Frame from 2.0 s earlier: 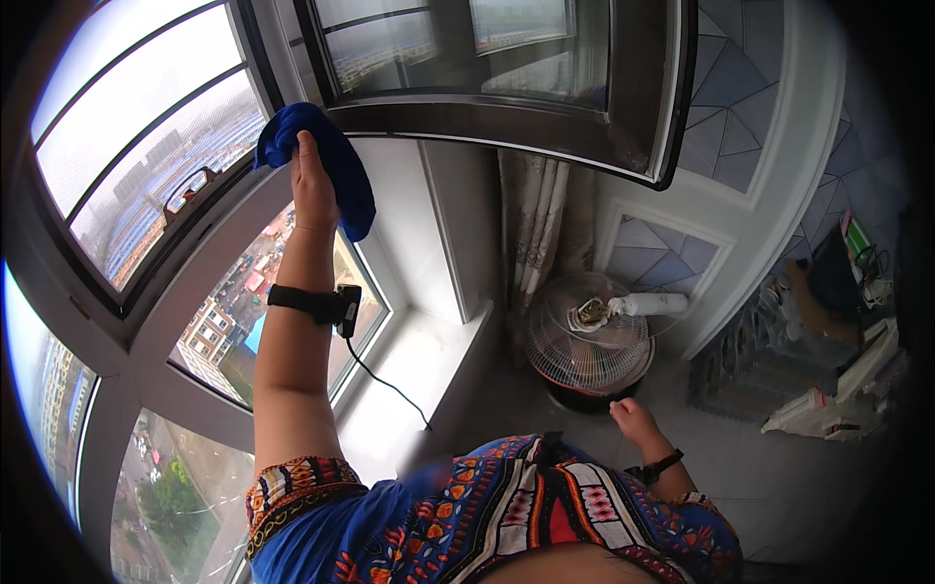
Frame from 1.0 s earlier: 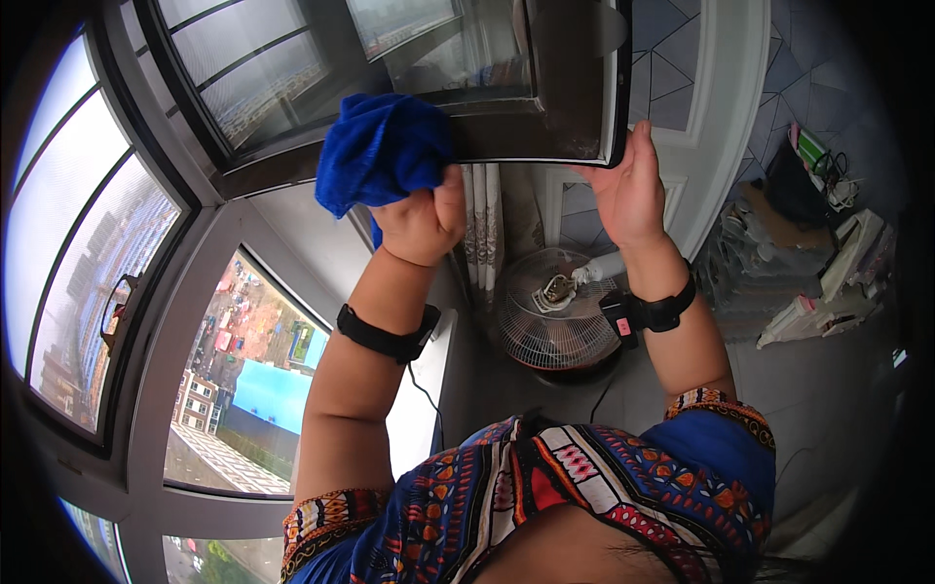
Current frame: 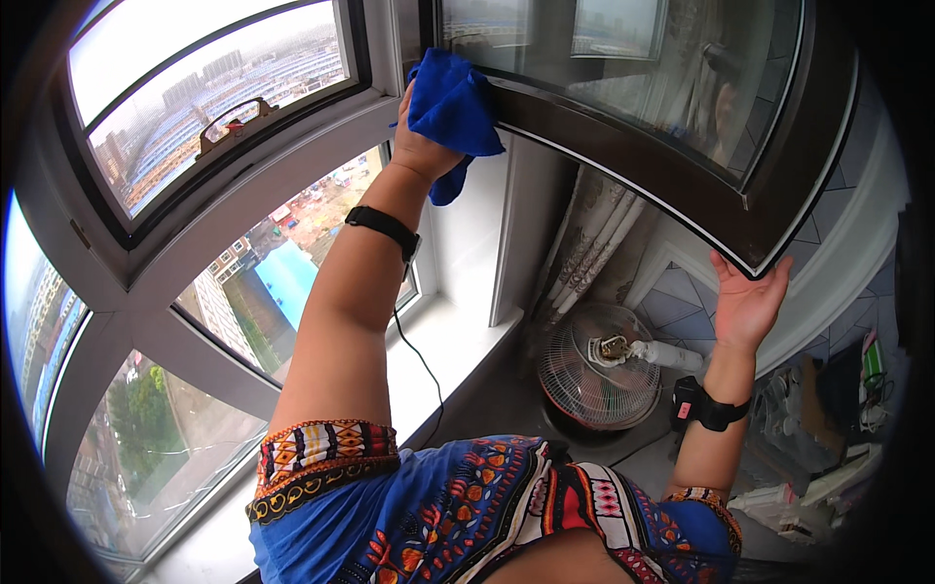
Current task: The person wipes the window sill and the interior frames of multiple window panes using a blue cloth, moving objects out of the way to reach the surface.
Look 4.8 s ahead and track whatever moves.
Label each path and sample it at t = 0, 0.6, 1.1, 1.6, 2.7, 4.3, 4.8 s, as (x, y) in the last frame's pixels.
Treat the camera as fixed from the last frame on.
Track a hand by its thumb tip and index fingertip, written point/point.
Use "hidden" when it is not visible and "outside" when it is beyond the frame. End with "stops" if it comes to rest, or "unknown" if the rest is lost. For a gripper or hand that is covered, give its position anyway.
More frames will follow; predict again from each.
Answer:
blue cloth: (453, 114) (284, 266) (297, 384) (408, 368) (761, 180) (585, 183) (482, 124)
left hand: (477, 123)/(478, 86) (315, 244)/(302, 227) (292, 391)/(297, 327) (464, 378)/(439, 313) (451, 336)/(456, 325) (410, 396)/(411, 392) (378, 414)/(382, 409)
right hand: (790, 260)/(759, 226) (793, 259)/(774, 225) (564, 339)/(556, 345) (398, 396)/(384, 395) (781, 167)/(800, 148) (547, 176)/(555, 124) (442, 124)/(453, 91)

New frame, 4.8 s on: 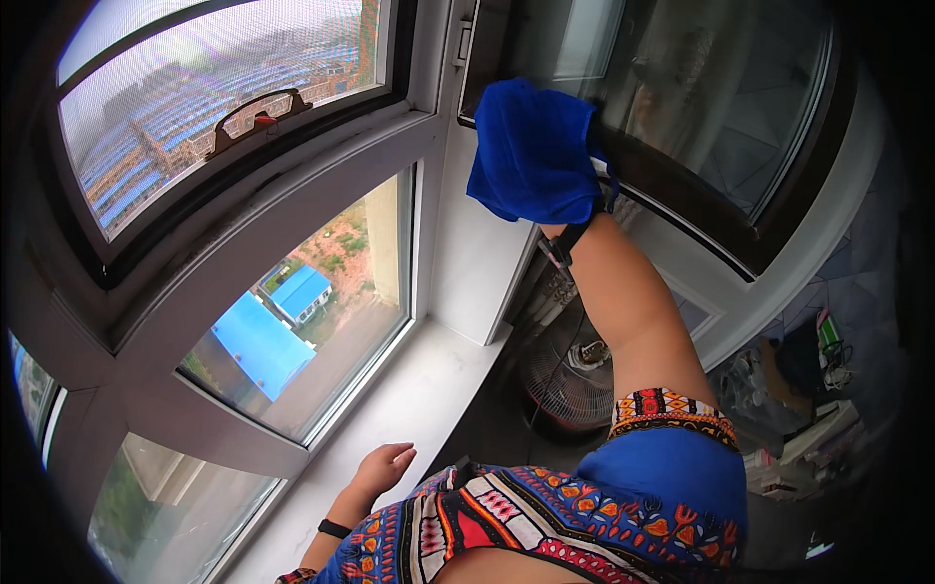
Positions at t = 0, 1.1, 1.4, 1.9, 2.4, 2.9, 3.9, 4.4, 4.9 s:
blue cloth: (535, 153) (395, 168) (372, 218) (276, 271) (273, 313) (312, 275) (404, 166) (385, 250) (413, 300)
left hand: (414, 455)/(412, 448) (417, 452)/(413, 447) (415, 456)/(410, 452) (391, 461)/(385, 455) (388, 469)/(381, 464) (392, 469)/(386, 465) (379, 440)/(372, 428) (356, 318)/(360, 289) (330, 318)/(325, 283)
right hand: (492, 150)/(504, 117) (357, 188)/(337, 149) (331, 255)/(304, 189) (311, 249)/(238, 225) (263, 262)/(197, 295) (303, 270)/(247, 243) (432, 115)/(393, 95) (413, 201)/(359, 192) (394, 275)/(359, 275)

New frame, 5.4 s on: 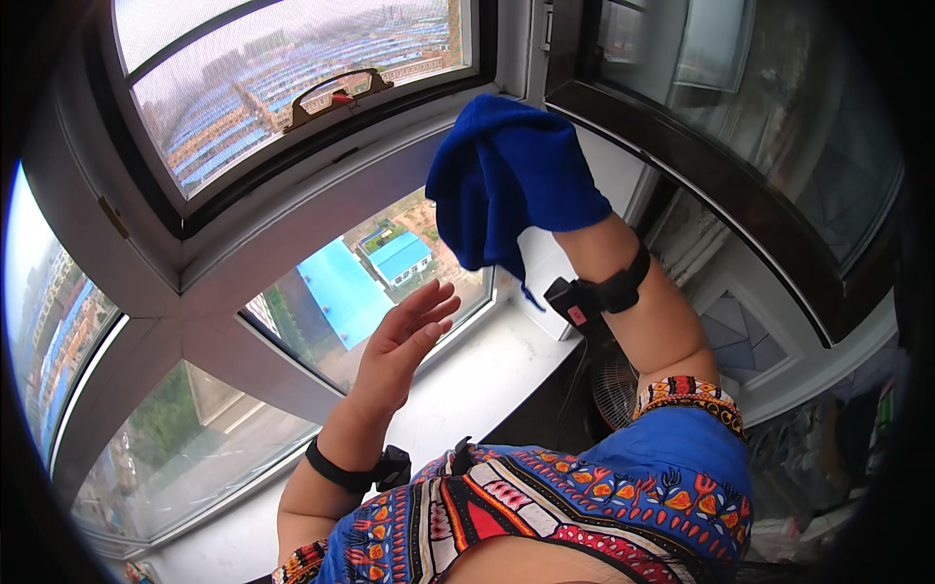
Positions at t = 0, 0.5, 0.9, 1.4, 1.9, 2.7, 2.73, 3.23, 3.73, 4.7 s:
blue cloth: (504, 178) (506, 113) (372, 191) (327, 212) (502, 124) (448, 146) (458, 141) (451, 140) (261, 302) (257, 333)
left hand: (432, 329)/(432, 285) (395, 367)/(400, 344) (385, 384)/(391, 365) (374, 414)/(378, 394) (391, 415)/(396, 396) (398, 414)/(404, 396) (394, 416)/(400, 398) (376, 431)/(381, 413) (362, 439)/(366, 422) unknown
right hand: (489, 134)/(476, 133) (472, 75)/(474, 81) (319, 178)/(330, 173) (272, 228)/(265, 215) (457, 114)/(446, 108) (399, 140)/(397, 124) (405, 136)/(407, 121) (388, 146)/(370, 134) (229, 251)/(204, 242) (239, 289)/(243, 269)

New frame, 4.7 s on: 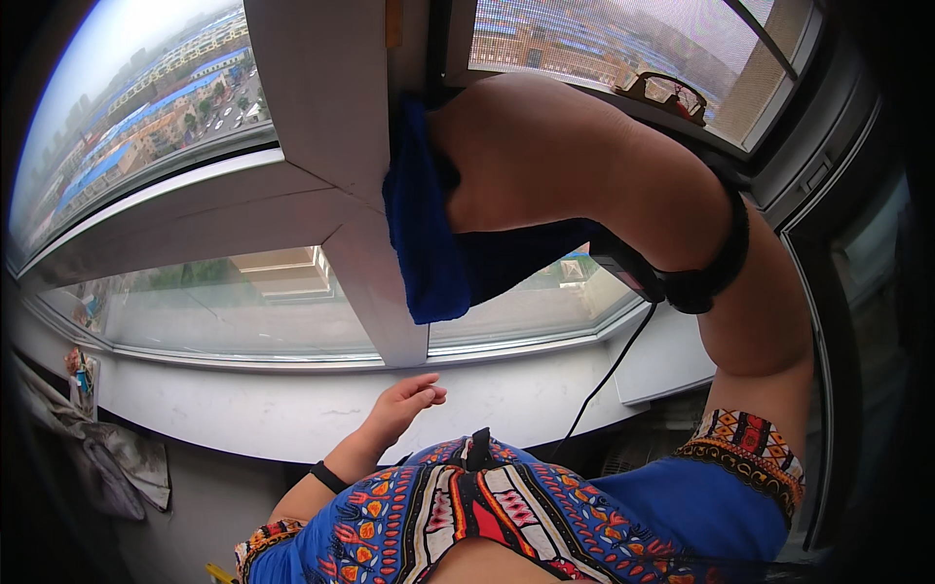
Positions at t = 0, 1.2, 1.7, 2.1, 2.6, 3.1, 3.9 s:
blue cloth: (446, 248) (460, 250) (602, 225) (686, 231) (670, 316) (609, 333) (749, 209)
right hand: (463, 190)/(471, 171) (447, 194)/(464, 162) (620, 187)/(618, 162) (734, 209)/(721, 191) (692, 295)/(672, 265) (608, 350)/(601, 300) (733, 209)/(768, 194)

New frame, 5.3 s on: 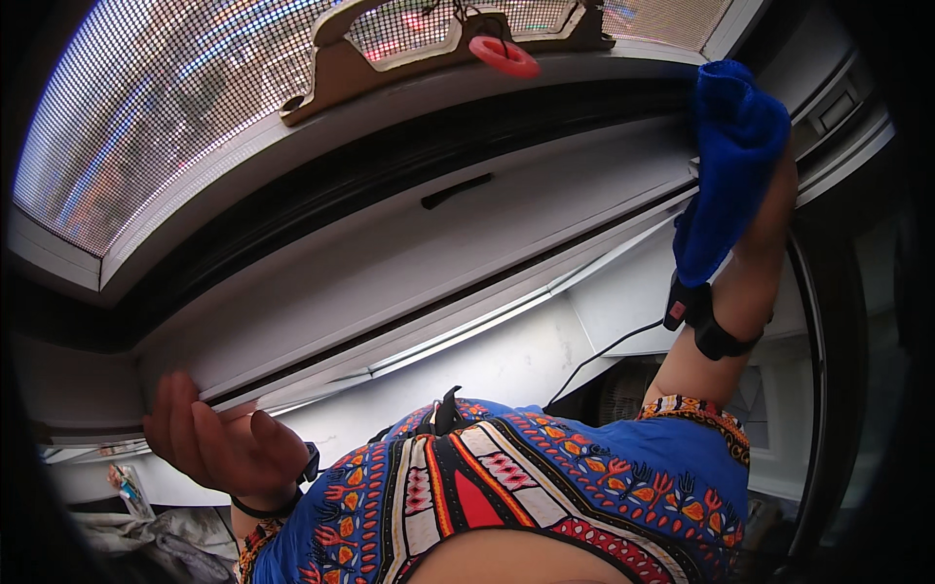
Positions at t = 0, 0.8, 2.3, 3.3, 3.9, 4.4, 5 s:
blue cloth: (730, 164) (725, 211) (365, 254) (624, 172) (389, 391) (250, 442) (109, 456)
left hand: (251, 418)/(190, 394) (241, 413)/(176, 388) (369, 348)/(372, 310) (386, 382)/(375, 346) (324, 425)/(352, 354) (223, 432)/(234, 412) (90, 445)/(91, 448)
right hand: (707, 151)/(742, 102) (696, 178)/(743, 110) (350, 205)/(335, 167) (643, 164)/(630, 146) (404, 378)/(380, 364) (327, 439)/(299, 416) (404, 439)/(399, 435)

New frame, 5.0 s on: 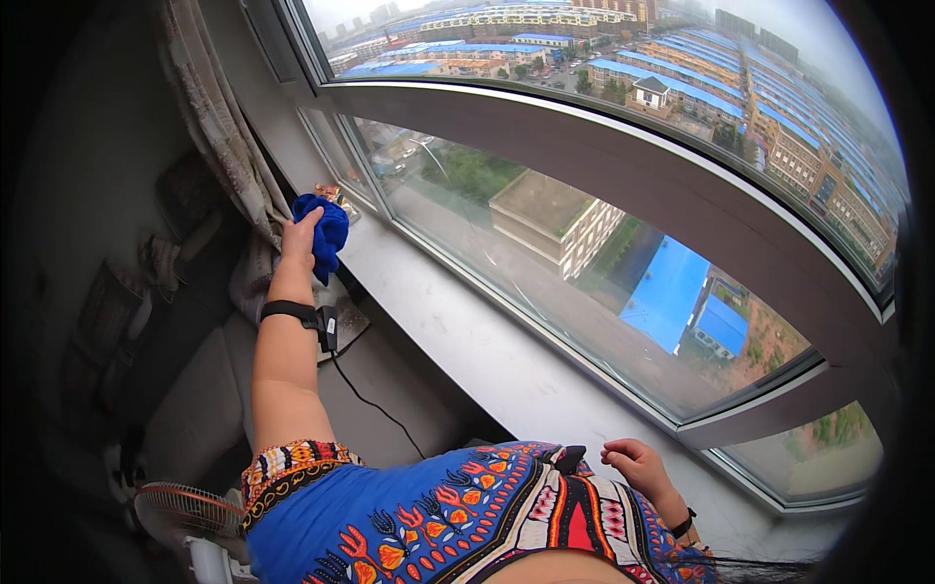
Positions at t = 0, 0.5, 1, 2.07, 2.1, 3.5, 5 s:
blue cloth: (323, 231) (288, 157) (304, 122) (302, 137) (301, 136) (363, 131) (641, 129)
left hand: (313, 207)/(307, 209) (277, 132)/(273, 143) (297, 108)/(290, 107) (299, 113)/(304, 104) (298, 112)/(304, 103) (361, 102)/(361, 104) (611, 165)/(623, 151)
right hand: (609, 456)/(605, 450) (610, 491)/(608, 490) (616, 525)/(614, 527) (595, 507)/(596, 509) (595, 507)/(595, 509) (580, 496)/(578, 495) (574, 493)/(571, 493)

